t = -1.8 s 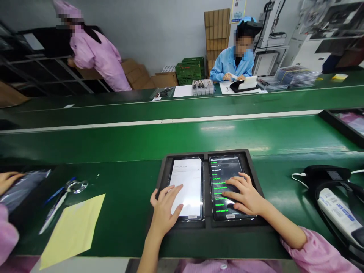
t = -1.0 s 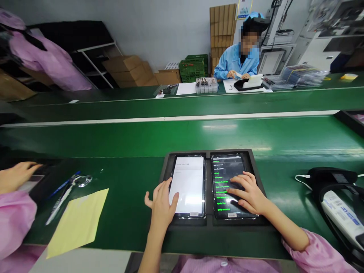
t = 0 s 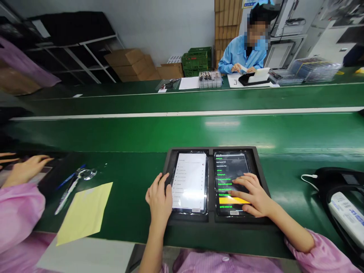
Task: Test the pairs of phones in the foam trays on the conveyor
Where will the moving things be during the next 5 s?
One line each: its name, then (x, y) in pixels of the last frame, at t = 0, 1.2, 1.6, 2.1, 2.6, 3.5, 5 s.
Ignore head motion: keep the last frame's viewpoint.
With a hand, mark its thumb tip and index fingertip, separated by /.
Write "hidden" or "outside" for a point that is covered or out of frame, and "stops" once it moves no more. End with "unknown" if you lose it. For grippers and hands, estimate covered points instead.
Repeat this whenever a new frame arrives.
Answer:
black foam tray with two phones: (212, 185) (212, 185) (212, 185) (212, 185) (212, 189) (213, 200) (211, 199)
left hand: (167, 185)/(168, 175) (170, 183)/(162, 171) (175, 187)/(179, 179) (165, 185)/(162, 175) (179, 189)/(175, 178) (187, 169)/(194, 172) (199, 163)/(203, 164)
right hand: (243, 209)/(228, 193) (247, 194)/(234, 184) (241, 189)/(232, 178) (234, 189)/(229, 178) (258, 171)/(257, 159) (246, 166)/(241, 161) (250, 161)/(248, 163)

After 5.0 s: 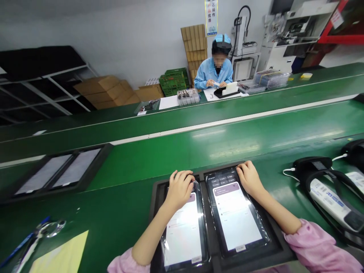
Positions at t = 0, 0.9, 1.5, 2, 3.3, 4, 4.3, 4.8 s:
left hand: (189, 182)/(193, 181) (186, 182)/(189, 182) (188, 187)/(194, 181) (186, 179)/(194, 180) (189, 216)/(199, 187) (194, 215)/(198, 199) (192, 193)/(198, 194) (185, 193)/(195, 189)
right hand: (238, 167)/(236, 170) (225, 174)/(235, 169) (227, 176)/(235, 169) (242, 170)/(236, 168) (247, 199)/(238, 206) (254, 191)/(248, 186) (254, 189)/(246, 182) (255, 188)/(245, 180)

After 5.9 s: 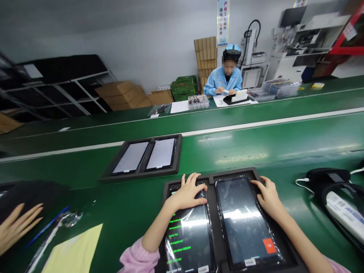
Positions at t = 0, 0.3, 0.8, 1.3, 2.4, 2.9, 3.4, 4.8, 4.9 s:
black foam tray with two phones: (216, 226) (216, 226) (214, 227) (219, 178) (278, 139) stops
black foam tray with two phones: (146, 156) (146, 156) (149, 159) (126, 161) (214, 213) (221, 217) stops
left hand: (207, 202)/(205, 192) (200, 187)/(204, 177) (182, 166)/(184, 171) (150, 166)/(148, 166) unknown
right hand: (261, 192)/(251, 182) (262, 192)/(251, 184) outside/(252, 266) (245, 197)/(253, 197) (271, 213)/(260, 192) (240, 254)/(226, 220) (253, 214)/(240, 205) (239, 222)/(234, 206) (240, 220)/(234, 205)

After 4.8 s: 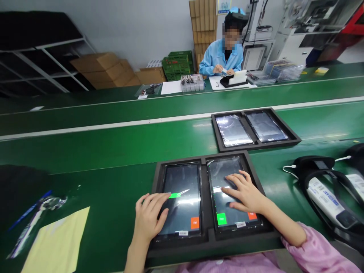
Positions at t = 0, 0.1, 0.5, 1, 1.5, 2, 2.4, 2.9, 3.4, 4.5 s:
left hand: (166, 206)/(171, 196) (164, 204)/(169, 195) (193, 176)/(192, 176) (198, 184)/(196, 176) (188, 170)/(190, 170) (184, 164)/(186, 165) (186, 166)/(181, 167) (187, 166)/(183, 167) (183, 164)/(184, 166) (193, 176)/(199, 176)
right hand: (225, 204)/(222, 190) (226, 203)/(222, 189) (229, 163)/(228, 158) (229, 167)/(228, 166) (238, 163)/(232, 165) (233, 157)/(237, 160) (224, 160)/(235, 159) (227, 162)/(234, 156) (240, 165)/(242, 161) (251, 173)/(245, 171)

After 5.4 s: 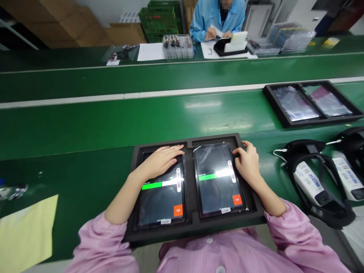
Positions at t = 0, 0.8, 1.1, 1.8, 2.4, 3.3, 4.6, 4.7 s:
left hand: (176, 159)/(184, 155) (158, 141)/(159, 140) (158, 135)/(158, 142) (161, 138)/(161, 143) (173, 183)/(179, 148) (147, 151)/(154, 152) stops
right hand: (240, 158)/(235, 154) (240, 155)/(237, 146) (230, 131)/(232, 134) (232, 129)/(237, 136) (229, 169)/(227, 177) (232, 143)/(230, 145) stops

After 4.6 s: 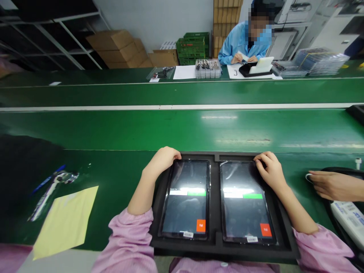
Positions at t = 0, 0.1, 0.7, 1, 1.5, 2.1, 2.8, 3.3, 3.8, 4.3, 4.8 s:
left hand: (172, 157)/(180, 159) (173, 157)/(180, 159) (171, 157)/(180, 160) (169, 159)/(180, 160) (171, 157)/(180, 160) (172, 157)/(180, 159) (164, 192)/(162, 176) (166, 215)/(160, 190) (210, 178)/(210, 165) (210, 178)/(209, 168) (204, 169)/(206, 160)
right hand: (258, 159)/(255, 162) (258, 159)/(255, 162) (259, 159)/(255, 160) (259, 157)/(259, 156) (262, 156)/(264, 164) (262, 157)/(261, 164) (256, 220)/(245, 218) (240, 261)/(232, 244) (264, 171)/(258, 166) (266, 173)/(260, 171) (266, 174)/(260, 171)

